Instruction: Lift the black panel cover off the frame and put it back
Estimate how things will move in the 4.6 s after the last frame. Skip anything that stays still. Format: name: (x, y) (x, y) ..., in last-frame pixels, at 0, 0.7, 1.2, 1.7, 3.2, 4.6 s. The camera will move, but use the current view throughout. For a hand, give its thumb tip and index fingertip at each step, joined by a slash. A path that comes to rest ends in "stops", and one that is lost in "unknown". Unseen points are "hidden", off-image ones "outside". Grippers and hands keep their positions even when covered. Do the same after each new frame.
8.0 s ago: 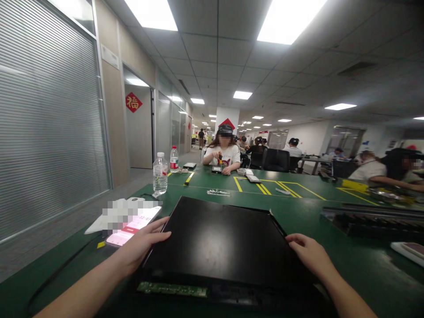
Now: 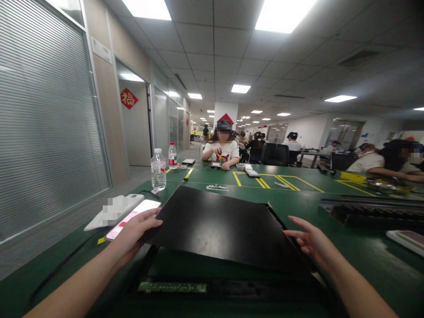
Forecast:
black panel cover: (222, 223) (224, 229) (225, 231) (225, 232) (225, 232) (225, 237)
left hand: (165, 221)/(166, 210) (171, 229)/(170, 218) (170, 231)/(172, 217) (173, 226)/(173, 217) (172, 226)/(172, 216) (171, 234)/(169, 227)
right hand: (293, 220)/(288, 217) (295, 223)/(291, 222) (290, 225)/(287, 226) (289, 228)/(286, 229) (289, 232)/(285, 230) (289, 232)/(285, 229)

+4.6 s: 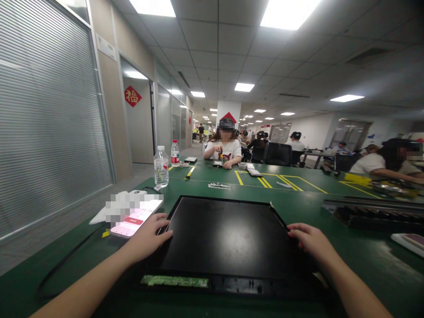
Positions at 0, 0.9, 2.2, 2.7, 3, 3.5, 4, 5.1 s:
black panel cover: (227, 234) (226, 234) (226, 233) (226, 233) (226, 232) (226, 228) stops
left hand: (173, 230)/(171, 223) (166, 263)/(183, 235) (170, 233)/(174, 217) (163, 230)/(174, 220) (162, 231)/(175, 220) (167, 221)/(174, 208) (174, 223)/(171, 208) (173, 220)/(175, 203)
right hand: (291, 231)/(287, 229) (281, 237)/(272, 225) (290, 230)/(285, 227) (292, 235)/(288, 231) stops

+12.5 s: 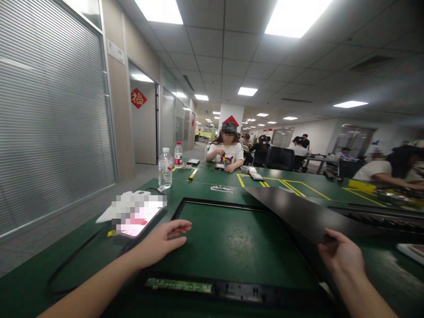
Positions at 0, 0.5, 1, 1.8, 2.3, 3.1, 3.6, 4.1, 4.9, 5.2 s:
black panel cover: (305, 212) (273, 216) (237, 221) (222, 222) (225, 226) (229, 233) stops
left hand: (186, 238)/(192, 225) (177, 213)/(177, 207) (170, 208)/(176, 202) (168, 210)/(169, 200) (178, 215)/(170, 196) (182, 224)/(178, 206) (182, 225)/(180, 210) (183, 229)/(184, 218) stops

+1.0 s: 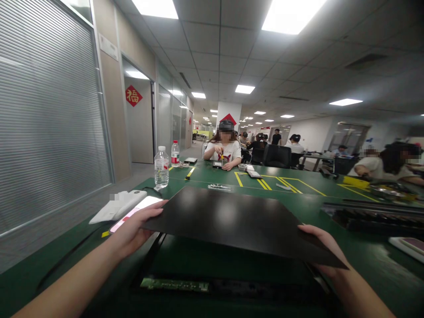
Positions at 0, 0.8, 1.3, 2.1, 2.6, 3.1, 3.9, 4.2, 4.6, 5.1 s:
black panel cover: (233, 218) (219, 220) (222, 224) (225, 230) (226, 231) (227, 234) (227, 233) stops
left hand: (165, 207)/(171, 200) (163, 209)/(164, 198) (173, 214)/(165, 195) (177, 222)/(174, 205) (178, 224)/(176, 209) (178, 228)/(180, 217) (178, 229)/(180, 217) (178, 228)/(180, 218) (179, 227)/(182, 218) (178, 223)/(182, 215)
right hand: (297, 229)/(289, 223) (290, 225)/(288, 221) (293, 225)/(292, 224) (295, 228)/(295, 226) (294, 231)/(292, 229) (293, 232)/(290, 229) (294, 232)/(290, 233) stops

